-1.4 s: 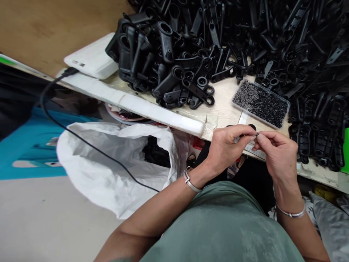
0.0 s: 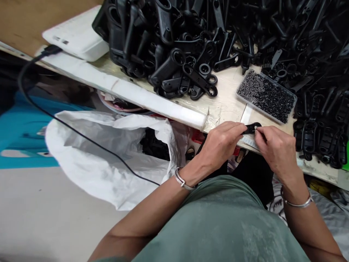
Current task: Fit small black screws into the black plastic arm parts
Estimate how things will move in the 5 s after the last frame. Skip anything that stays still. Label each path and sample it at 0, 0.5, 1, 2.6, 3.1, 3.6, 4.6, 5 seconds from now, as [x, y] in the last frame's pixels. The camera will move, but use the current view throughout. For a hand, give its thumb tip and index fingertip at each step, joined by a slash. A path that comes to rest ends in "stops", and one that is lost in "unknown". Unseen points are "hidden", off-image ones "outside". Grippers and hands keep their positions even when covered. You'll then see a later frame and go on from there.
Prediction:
black plastic arm part: [248, 129] [247, 129] [248, 129] [291, 140] hidden hidden hidden hidden
black plastic arm part: [200, 81] [200, 81] [200, 81] [200, 81] [208, 87] [246, 106] [247, 125] [249, 124]
left hand: [242, 132]/[249, 133] [242, 134]/[249, 132] [240, 132]/[248, 131] [241, 133]/[253, 122] [216, 90]/[211, 99] [239, 109]/[244, 114] [241, 128]/[250, 124] [242, 103]/[242, 110]
right hand: [258, 132]/[255, 134] [258, 130]/[254, 135] [263, 133]/[258, 137] [299, 137]/[299, 121] unknown

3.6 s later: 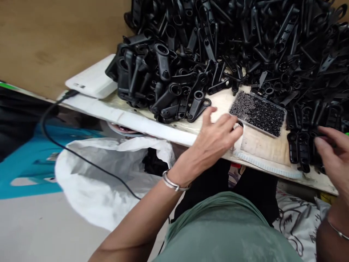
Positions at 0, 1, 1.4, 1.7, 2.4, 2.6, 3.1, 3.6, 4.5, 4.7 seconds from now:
black plastic arm part: [236, 125] [239, 142] stops
small black screw: hidden hidden hidden hidden hidden hidden [269, 124] [261, 129] [258, 135] [255, 145]
left hand: [230, 128]/[236, 131] [235, 144]/[243, 139] [233, 122]/[235, 127] [234, 109]/[237, 118] [245, 105]/[247, 114] [246, 106]/[251, 109] [256, 121]/[254, 111] [260, 132]/[257, 120] [241, 142]/[247, 133] [231, 146]/[237, 144]

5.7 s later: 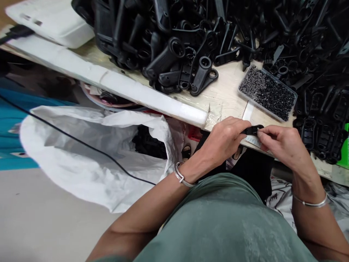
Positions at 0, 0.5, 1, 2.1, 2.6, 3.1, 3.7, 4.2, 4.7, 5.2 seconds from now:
black plastic arm part: [249, 130] [249, 130] [248, 130] [324, 139] hidden hidden hidden hidden hidden hidden
black plastic arm part: [201, 76] [201, 76] [201, 76] [201, 76] [200, 75] [225, 103] [245, 126] [245, 126] stops
left hand: [242, 132]/[250, 130] [244, 131]/[251, 129] [244, 132]/[250, 130] [234, 116]/[237, 105] [204, 85]/[200, 93] [203, 83]/[201, 95] [243, 118]/[237, 124] [248, 126]/[244, 123] [244, 130]/[245, 124] [245, 129]/[246, 125]
right hand: [259, 135]/[258, 143] [261, 133]/[259, 139] [256, 132]/[256, 137] [327, 136]/[333, 116] unknown

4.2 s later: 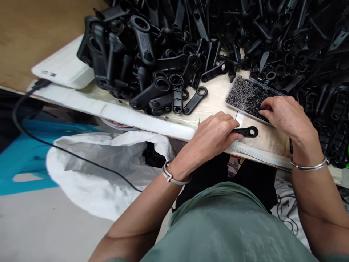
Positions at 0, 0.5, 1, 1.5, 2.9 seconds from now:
right hand: [262, 112]/[260, 111] [256, 135]/[250, 136] [256, 138]/[252, 143] [255, 137]/[248, 134] unknown

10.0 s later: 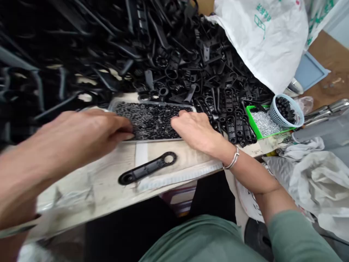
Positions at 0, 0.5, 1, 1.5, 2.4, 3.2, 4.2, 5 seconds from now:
small black screw: hidden hidden hidden [162, 149] [166, 162] [182, 168] [169, 172] [179, 168]
left hand: [143, 127]/[125, 134] [138, 117]/[135, 126] [153, 130]/[143, 125] [155, 158]/[143, 152] [155, 169]/[150, 164] [167, 174]/[158, 168] [168, 177]/[160, 174] [152, 188]/[161, 180]
right hand: [185, 124]/[179, 132] [183, 121]/[179, 130] [171, 125]/[177, 120] [159, 153]/[169, 142] [173, 160]/[176, 153] [182, 165]/[186, 161] [171, 175]/[178, 167] [181, 169]/[180, 170]

